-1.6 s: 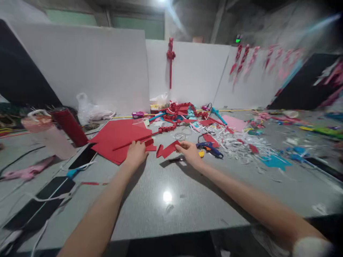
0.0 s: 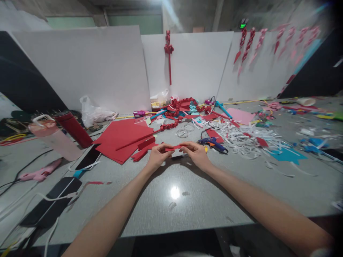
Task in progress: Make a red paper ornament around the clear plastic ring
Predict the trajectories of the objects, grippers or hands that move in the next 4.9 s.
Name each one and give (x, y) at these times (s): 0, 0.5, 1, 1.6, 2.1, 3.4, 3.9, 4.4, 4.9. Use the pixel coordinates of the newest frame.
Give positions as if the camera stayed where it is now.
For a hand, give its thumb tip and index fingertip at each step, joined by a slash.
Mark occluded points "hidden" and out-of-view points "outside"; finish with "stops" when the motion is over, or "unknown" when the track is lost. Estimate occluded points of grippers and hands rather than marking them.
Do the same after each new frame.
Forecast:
folded red paper strip: hidden hidden hidden hidden hidden hidden (172, 152) (179, 147) (181, 145)
left hand: (176, 151)/(174, 149) (173, 148)/(171, 150) (175, 151)/(173, 151) (175, 151)/(175, 149) (174, 149)/(174, 152) (173, 149)/(171, 156) (179, 152)/(177, 158) (179, 150)/(179, 159) (175, 146)/(175, 156)
right hand: (181, 148)/(180, 146) (180, 147)/(179, 148) (180, 148)/(179, 150) (181, 148)/(179, 140) (180, 148)/(178, 144) (183, 146)/(180, 149) (181, 145)/(181, 149) (182, 142)/(183, 152) (190, 138)/(188, 147)

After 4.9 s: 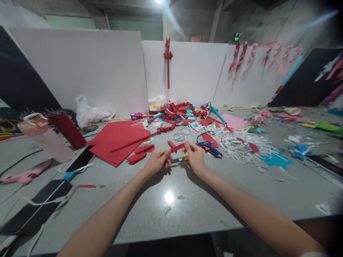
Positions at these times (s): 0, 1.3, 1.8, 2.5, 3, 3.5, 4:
folded red paper strip: (177, 148) (174, 156) (173, 156) (173, 156) (174, 156) (172, 158) (173, 158)
right hand: (186, 141)/(184, 151) (179, 147)/(177, 157) (180, 147)/(177, 155) (178, 148)/(178, 158) (177, 149)/(178, 158) (176, 150)/(176, 153) (176, 149)/(176, 153)

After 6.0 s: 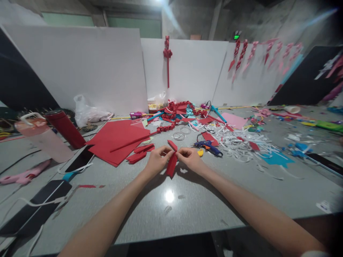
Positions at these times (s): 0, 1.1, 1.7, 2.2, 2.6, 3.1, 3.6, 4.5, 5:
folded red paper strip: (171, 165) (171, 165) (170, 168) (169, 163) (169, 151) (168, 149) (171, 156) (172, 160) (172, 163)
left hand: (174, 151)/(173, 154) (176, 153)/(175, 156) (177, 157)/(176, 160) (176, 155)/(176, 159) (174, 152)/(171, 154) (169, 146)/(164, 156) (174, 151)/(173, 155) (176, 154)/(176, 161) (177, 155)/(175, 163)

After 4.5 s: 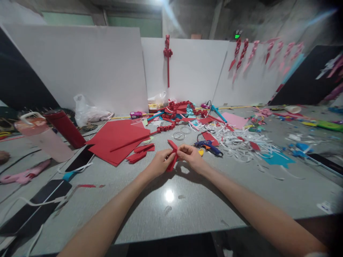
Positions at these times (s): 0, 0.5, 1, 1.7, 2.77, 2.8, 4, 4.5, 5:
left hand: (176, 154)/(176, 161) (177, 155)/(176, 163) (175, 153)/(175, 161) (176, 154)/(174, 161) (176, 154)/(172, 163) (176, 153)/(172, 163) (174, 155)/(175, 156) stops

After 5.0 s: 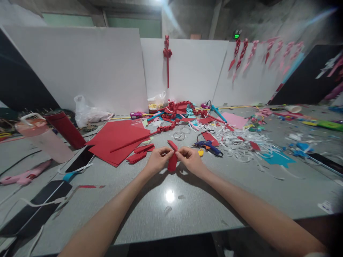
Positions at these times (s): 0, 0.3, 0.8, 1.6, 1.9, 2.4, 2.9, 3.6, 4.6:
folded red paper strip: (172, 162) (172, 163) (172, 162) (173, 162) (173, 163) (172, 160) (176, 145) (174, 148) (182, 142)
left hand: (176, 151)/(175, 155) (176, 152)/(176, 155) (175, 152)/(174, 154) (177, 153)/(174, 158) (176, 154)/(176, 157) (176, 154)/(176, 158) (172, 151)/(168, 150) (170, 148)/(165, 148) (171, 145)/(171, 143)
right hand: (176, 153)/(177, 158) (176, 153)/(177, 158) (177, 152)/(177, 157) (175, 154)/(175, 155) (175, 153)/(176, 155) (175, 153)/(176, 155) (184, 143)/(184, 144) (181, 147)/(181, 151) (185, 144)/(183, 147)

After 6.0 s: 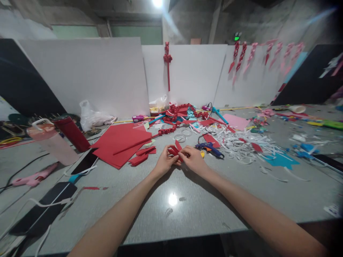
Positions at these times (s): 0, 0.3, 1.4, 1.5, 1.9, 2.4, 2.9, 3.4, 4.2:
left hand: (181, 155)/(174, 148) (179, 154)/(174, 148) (176, 152)/(172, 151) (176, 152)/(171, 150) (175, 151)/(171, 151) (174, 151)/(171, 151) (168, 147)/(166, 149) (170, 148)/(168, 150) (173, 151)/(171, 153)
right hand: (179, 153)/(180, 157) (180, 153)/(180, 157) (179, 156)/(179, 158) (179, 155)/(179, 158) (179, 156)/(179, 159) (179, 156)/(179, 159) (178, 146)/(181, 147) (178, 145)/(179, 147) (181, 152)/(179, 151)

